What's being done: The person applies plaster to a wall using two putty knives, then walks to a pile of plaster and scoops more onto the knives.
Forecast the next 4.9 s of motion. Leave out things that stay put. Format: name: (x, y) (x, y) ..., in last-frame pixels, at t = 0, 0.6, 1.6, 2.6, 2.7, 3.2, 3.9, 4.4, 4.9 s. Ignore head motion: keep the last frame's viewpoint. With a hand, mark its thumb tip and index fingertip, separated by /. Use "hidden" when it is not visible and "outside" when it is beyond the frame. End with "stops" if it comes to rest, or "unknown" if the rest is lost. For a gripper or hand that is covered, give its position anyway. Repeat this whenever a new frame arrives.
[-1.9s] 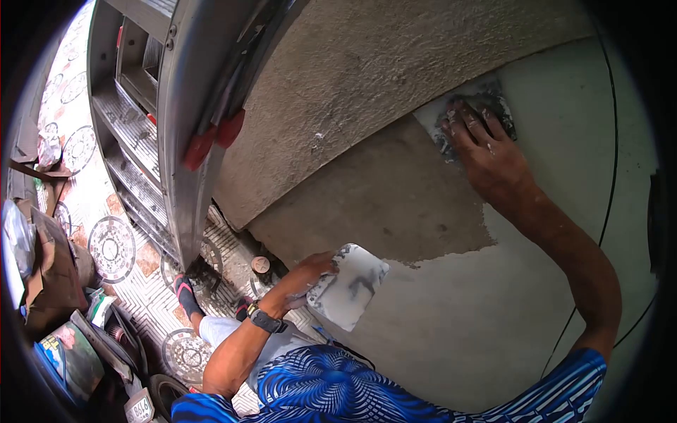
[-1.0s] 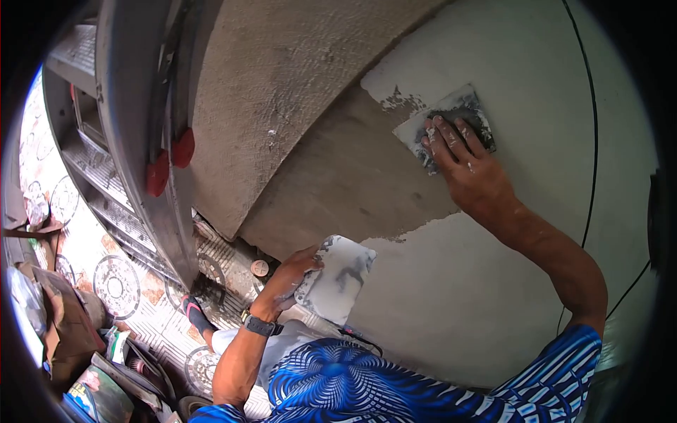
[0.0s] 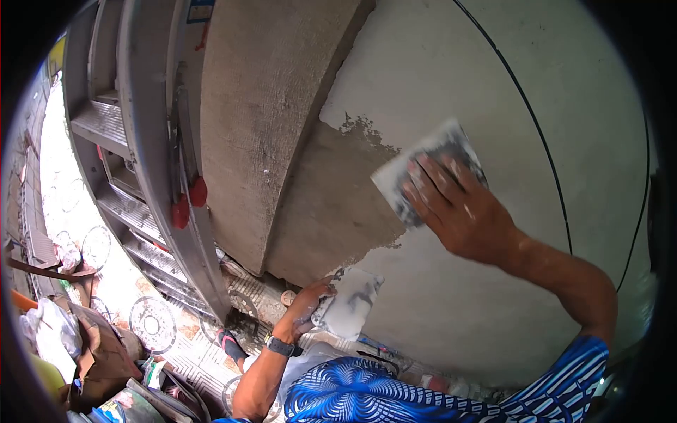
metal putty knife with dark grip: (428, 172) (362, 85) (391, 101) (444, 85) (428, 56) (393, 31) (482, 112) (500, 170) (373, 69)
plaster-covered putty knife: (348, 302) (337, 305) (341, 298) (357, 319) (348, 324) (333, 322) (367, 307) (367, 306) (338, 308)
left hand: (332, 291)/(342, 282) (318, 295)/(324, 283) (321, 288)/(329, 277) (343, 309)/(347, 296) (336, 313)/(341, 300) (317, 310)/(328, 299) (358, 293)/(363, 284) (357, 294)/(360, 284) (322, 296)/(329, 286)
right hand: (434, 211)/(413, 186) (373, 114)/(348, 100) (400, 132)/(377, 115) (449, 122)/(425, 98) (435, 90)/(408, 69) (410, 53)/(379, 39) (482, 145)/(465, 121) (500, 199)/(489, 177) (380, 95)/(361, 80)

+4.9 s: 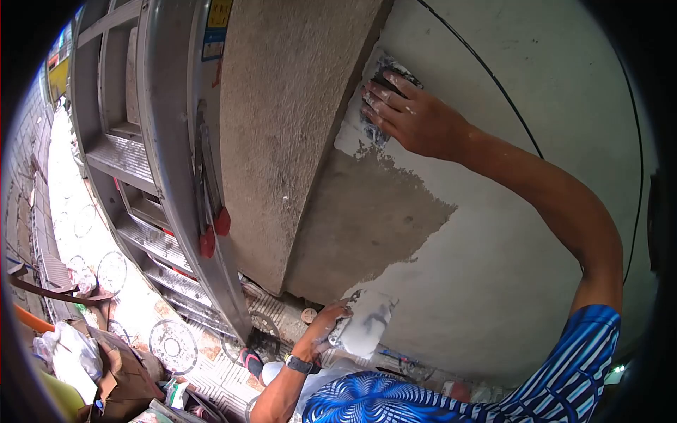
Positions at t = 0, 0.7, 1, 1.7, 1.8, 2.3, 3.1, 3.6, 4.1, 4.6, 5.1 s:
metal putty knife with dark grip: (383, 99) (486, 189) (517, 230) (446, 27) (439, 21) (424, 12) (535, 115) (570, 152) outside outside (503, 3)
plaster-covered putty knife: (363, 323) (388, 319) (392, 325) (368, 324) (367, 322) (370, 317) (397, 311) (394, 316) (356, 323) (357, 311) (371, 303)
left hand: (347, 312)/(353, 302) (377, 309)/(381, 299) (386, 313)/(388, 304) (355, 314)/(362, 305) (355, 313)/(362, 303) (357, 307)/(367, 302) (389, 300)/(396, 295) (385, 304)/(391, 300) (343, 310)/(356, 303) (342, 300)/(354, 294) (363, 290)/(372, 288)
right hand: (391, 124)/(372, 110) (483, 211)/(471, 197) (517, 251)/(508, 235) (458, 51)/(430, 35) (453, 42)/(424, 28) (447, 27)/(413, 15) (542, 134)/(526, 118) (576, 172)/(564, 154) outside outside (527, 24)/outside

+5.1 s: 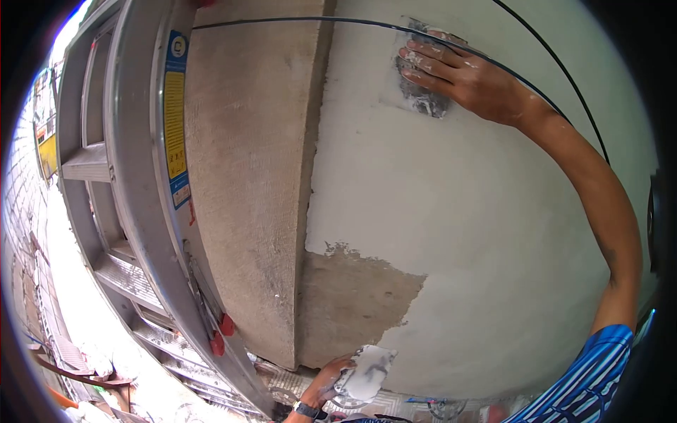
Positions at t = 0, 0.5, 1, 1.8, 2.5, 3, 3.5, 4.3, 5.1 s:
metal putty knife with dark grip: (421, 70) (534, 126) (392, 97) (518, 158) (375, 2) (401, 18) (514, 82) (462, 313) (299, 409)
plaster-covered putty knife: (366, 372) (383, 372) (368, 381) (381, 378) (350, 376) (357, 375) (373, 376) (368, 351) (292, 380)
left hand: (356, 364)/(365, 359) (372, 364)/(380, 361) (353, 371)/(363, 370) (370, 366)/(377, 365) (335, 364)/(345, 362) (351, 367)/(369, 361) (364, 365)/(373, 363) (354, 342)/(365, 333) (282, 372)/(297, 367)
right hand: (451, 80)/(409, 71) (548, 144)/(525, 126) (411, 112)/(380, 101) (534, 179)/(513, 164) (398, 6)/outside (422, 26)/(390, 19) (526, 98)/(501, 83) (463, 343)/(458, 340) (310, 422)/(293, 404)

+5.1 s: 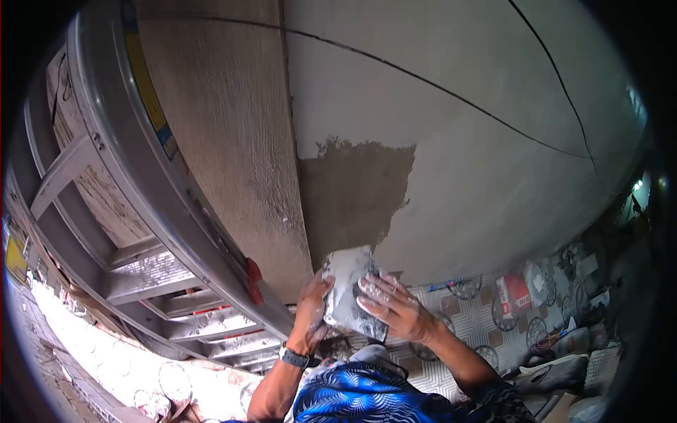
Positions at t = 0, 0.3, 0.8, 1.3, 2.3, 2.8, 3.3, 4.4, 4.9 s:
metal putty knife with dark grip: (367, 304) (372, 314) (400, 303) (387, 303) (389, 300) (356, 299) (352, 298) (378, 279) (409, 144)
plaster-covered putty knife: (344, 283) (346, 295) (312, 284) (295, 269) (270, 250) (277, 276) (322, 278) (313, 326) (310, 329)
left hand: (331, 279)/(341, 269) (335, 293)/(344, 283) (286, 285)/(289, 264) (267, 279)/(268, 257) (247, 285)/(225, 248) (273, 314)/(252, 287) (313, 309)/(309, 282) (299, 329)/(297, 325) (295, 332)/(287, 319)
right hand: (383, 313)/(361, 299) (389, 326)/(366, 312) (404, 322)/(401, 312) (401, 307)/(394, 294) (395, 320)/(397, 324) (365, 314)/(369, 316) (359, 303)/(357, 300) (393, 280)/(388, 276) (428, 140)/(417, 132)

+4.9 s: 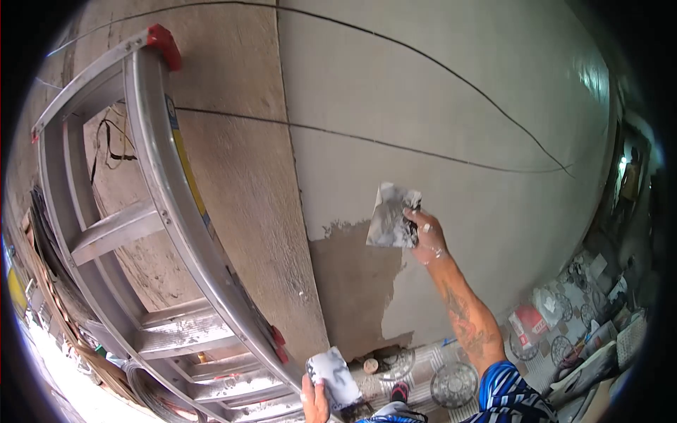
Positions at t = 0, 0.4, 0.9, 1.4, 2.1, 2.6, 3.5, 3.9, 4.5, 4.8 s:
metal putty knife with dark grip: (394, 216) (408, 85) outside outside outside outside outside (359, 105) (440, 298) (453, 347)
plaster-covered putty knife: (333, 379) (322, 372) (313, 350) (318, 322) (313, 304) (305, 315) (312, 314) hidden hidden hidden
left hand: (320, 381)/(312, 372) (320, 363)/(312, 356) (327, 334)/(318, 328) (339, 306)/(328, 304) (339, 295)/(330, 292) (337, 308)/(328, 303) (346, 312)/(335, 306) unknown
right hand: (407, 210)/(398, 205) (418, 87)/(415, 88) outside outside outside outside (362, 8)/outside (381, 124)/(367, 102) (442, 345)/(440, 330) (466, 353)/(467, 336)

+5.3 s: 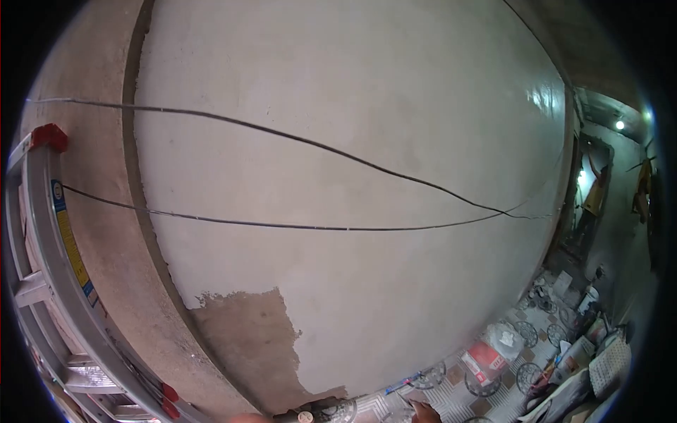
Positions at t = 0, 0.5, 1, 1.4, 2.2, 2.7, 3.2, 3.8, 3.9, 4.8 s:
metal putty knife with dark grip: (400, 416) (442, 413) (480, 407) (496, 405) (524, 397) (533, 368) (543, 352) (563, 337) (562, 337) (552, 324)
plaster-covered putty knife: hidden hidden hidden hidden hidden (521, 316) (533, 311) (556, 300) (554, 300) (521, 294)
left hand: (300, 411)/(294, 396) (394, 395)/(388, 381) (475, 386)/(471, 374) (500, 388)/(499, 378) (527, 364)/(529, 362) (516, 316)/(519, 311) (531, 308)/(530, 305) (554, 295)/(552, 294) (553, 294)/(551, 294) (520, 288)/(518, 290)
right hand: (416, 418)/(412, 402) (459, 418)/(459, 401) (487, 418)/(488, 405) (501, 415)/(502, 403) (526, 411)/(527, 401) (534, 377)/(535, 374) (548, 354)/(546, 352) (567, 338)/(563, 336) (567, 338)/(563, 336) (557, 324)/(555, 324)

